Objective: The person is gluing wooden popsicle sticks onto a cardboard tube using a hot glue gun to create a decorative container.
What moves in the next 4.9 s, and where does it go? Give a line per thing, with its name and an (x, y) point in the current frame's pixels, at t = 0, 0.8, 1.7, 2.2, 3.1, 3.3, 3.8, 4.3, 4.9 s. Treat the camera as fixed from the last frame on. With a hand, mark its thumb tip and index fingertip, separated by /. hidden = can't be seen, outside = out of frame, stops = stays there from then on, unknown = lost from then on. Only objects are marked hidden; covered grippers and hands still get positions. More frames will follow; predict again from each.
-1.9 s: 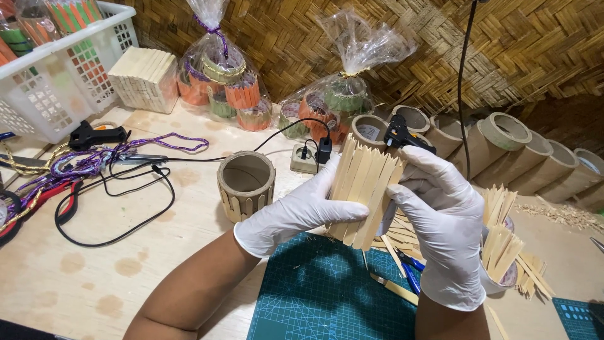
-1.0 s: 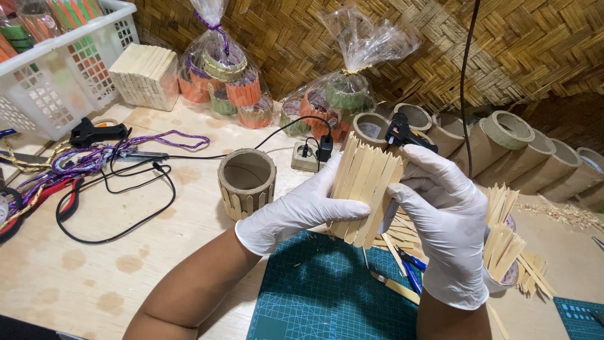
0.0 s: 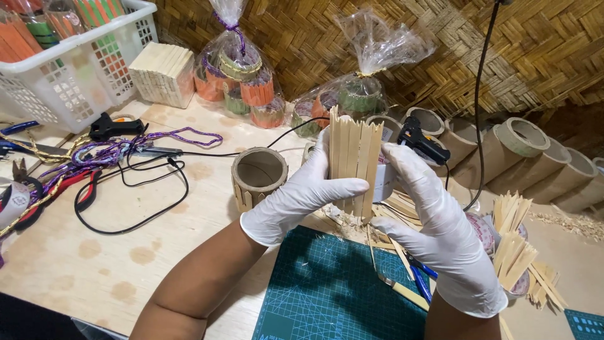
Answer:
white cardboard ring partly covered with popsicle sticks: (358, 166) (370, 177) (336, 146) (332, 143) (351, 156) (348, 156) stops
black hot glue gun with orange trigger and label: (421, 142) (421, 142) (421, 142) (413, 137) (470, 197) (462, 202) (445, 202) (436, 209) (436, 211)
left hand: (364, 183)/(345, 123) (379, 208)/(357, 124) (347, 167)/(325, 104) (345, 171)/(328, 123) (348, 165)/(340, 115) (344, 164)/(339, 119) (339, 162)/(334, 110) (341, 162)/(339, 115) (341, 164)/(341, 117)
right hand: (374, 222)/(390, 151) (417, 173)/(418, 164) (488, 148)/(487, 150) (426, 153)/(429, 133) (446, 218)/(443, 179) (438, 217)/(438, 184) (429, 225)/(423, 193) (421, 230)/(408, 212) (421, 235)/(411, 213)

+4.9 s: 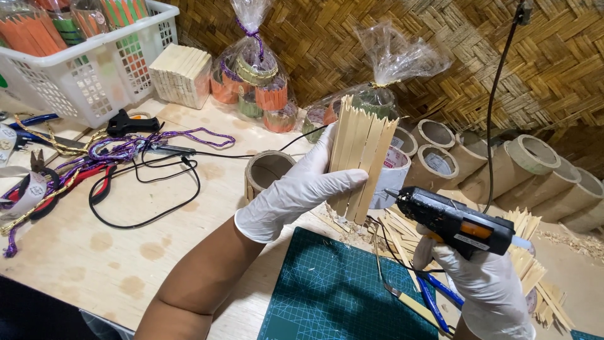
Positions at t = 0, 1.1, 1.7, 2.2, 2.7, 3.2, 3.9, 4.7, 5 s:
white cardboard ring partly covered with popsicle sticks: (365, 161) (368, 161) (367, 161) (368, 161) (363, 156) (353, 151) (373, 181) (377, 192) (377, 189)
black hot glue gun with orange trigger and label: (453, 222) (455, 224) (454, 225) (453, 224) (445, 226) (457, 196) (439, 158) stops
left hand: (362, 170)/(361, 125) (362, 171)/(362, 123) (363, 171)/(361, 121) (362, 172)/(360, 121) (367, 174)/(350, 110) (345, 155)/(343, 115) (376, 169)/(372, 144) (371, 182)/(384, 170) (372, 180)/(384, 160)
right hand: (435, 245)/(424, 223) (434, 244)/(424, 230) (433, 244)/(424, 228) (430, 242)/(423, 232) (417, 241)/(425, 208) (451, 215)/(463, 204) (457, 172)/(468, 154) (526, 256)/(530, 254) (522, 258)/(535, 249)

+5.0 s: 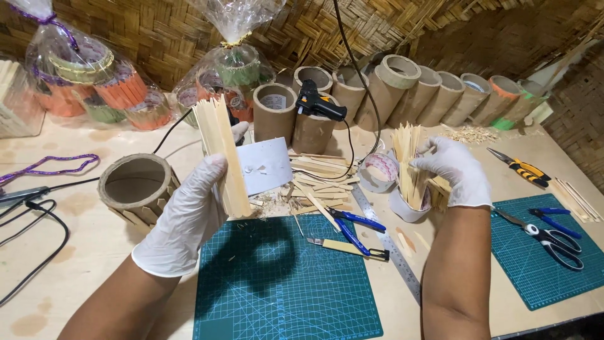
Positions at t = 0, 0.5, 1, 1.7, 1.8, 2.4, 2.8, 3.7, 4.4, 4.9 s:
white cardboard ring partly covered with popsicle sticks: (241, 161) (241, 160) (237, 156) (262, 180) (261, 180) (261, 180) (257, 173) (258, 172) (254, 168) (248, 164)
wooden popsicle stick: hidden (408, 163) (362, 146) (291, 189) (290, 190) (293, 194) (293, 209) (284, 216) (358, 189) (334, 185)
left hand: (220, 155)/(244, 126) (226, 157)/(247, 130) (218, 164)/(231, 119) (248, 187)/(262, 140) (248, 186)/(263, 142) (249, 186)/(265, 143) (237, 182)/(250, 130) (240, 180)/(253, 132) (250, 189)/(248, 129) (241, 183)/(240, 126)
right hand: (414, 167)/(421, 156) (418, 164)/(420, 167) (403, 104)/(394, 98) (305, 156)/(306, 138) (304, 156)/(306, 140) (307, 157)/(312, 153) (328, 175)/(328, 183) (323, 176)/(319, 147) (371, 139)/(372, 106) (391, 214)/(386, 209)

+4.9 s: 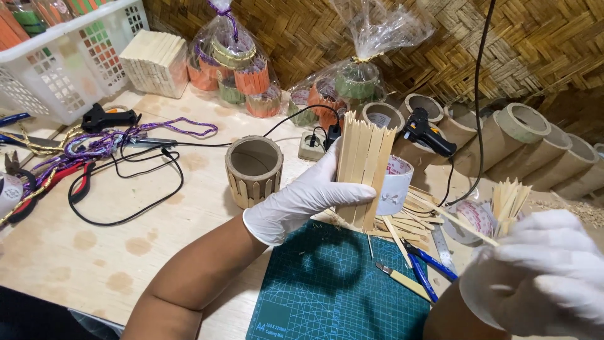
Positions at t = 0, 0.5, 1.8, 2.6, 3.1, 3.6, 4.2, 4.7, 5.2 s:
white cardboard ring partly covered with popsicle sticks: (370, 173) (369, 165) (348, 183) (344, 199) (348, 194) (351, 193) (353, 198) stops
wooden popsicle stick: (455, 220) (494, 205) (456, 202) (415, 198) (407, 204) (381, 205) (376, 208) stops
left hand: (372, 189)/(366, 136) (376, 197)/(365, 117) (345, 194)/(356, 172) (329, 197)/(354, 198) (342, 209)/(357, 189) (350, 215)/(356, 175) (351, 220)/(356, 180) stops
right hand: (527, 271)/(511, 264) (529, 296)/(553, 260) (487, 204)/(496, 202) (437, 181)/(462, 146) (424, 186)/(436, 158) (394, 185)/(402, 155) (388, 186)/(393, 156) stops

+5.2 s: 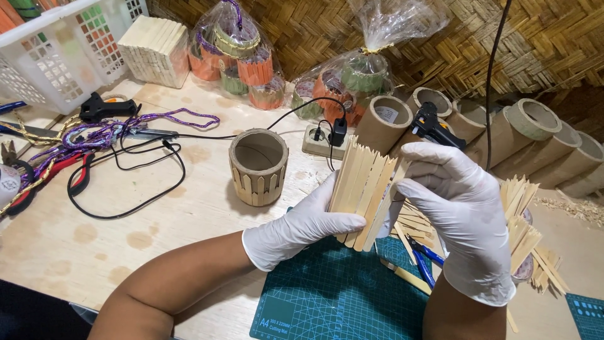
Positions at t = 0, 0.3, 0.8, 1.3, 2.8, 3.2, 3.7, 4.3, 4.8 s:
white cardboard ring partly covered with popsicle sticks: (363, 195) (364, 195) (365, 196) (364, 190) (354, 178) stops
wooden popsicle stick: (386, 204) (386, 204) (385, 205) (383, 201) (371, 185) stops
left hand: (363, 220)/(365, 174) (362, 219)/(364, 172) (363, 220)/(364, 172) (360, 216)/(361, 168) (354, 203)/(349, 153) (354, 205)/(350, 153) (350, 201)/(351, 152) (360, 211)/(342, 142) (360, 210)/(341, 142)
right hand: (397, 186)/(404, 153) (396, 189)/(402, 153) (396, 190)/(402, 154) (401, 191)/(409, 147) (366, 213)/(392, 132) (370, 212)/(400, 128) (381, 226)/(400, 141) (381, 194)/(370, 178) (369, 194)/(373, 204)

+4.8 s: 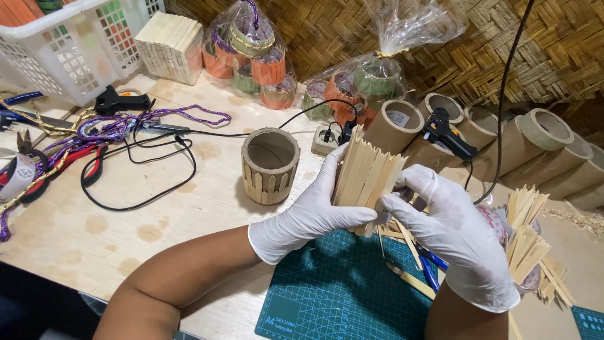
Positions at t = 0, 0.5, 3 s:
white cardboard ring partly covered with popsicle sticks: (368, 181) (347, 161) (359, 173)
wooden popsicle stick: (387, 189) (353, 166) (368, 180)
left hand: (373, 212)/(354, 144) (357, 190)/(336, 130) (368, 201)/(347, 138)
right hand: (381, 197)/(385, 207) (525, 159)/(514, 145) unknown

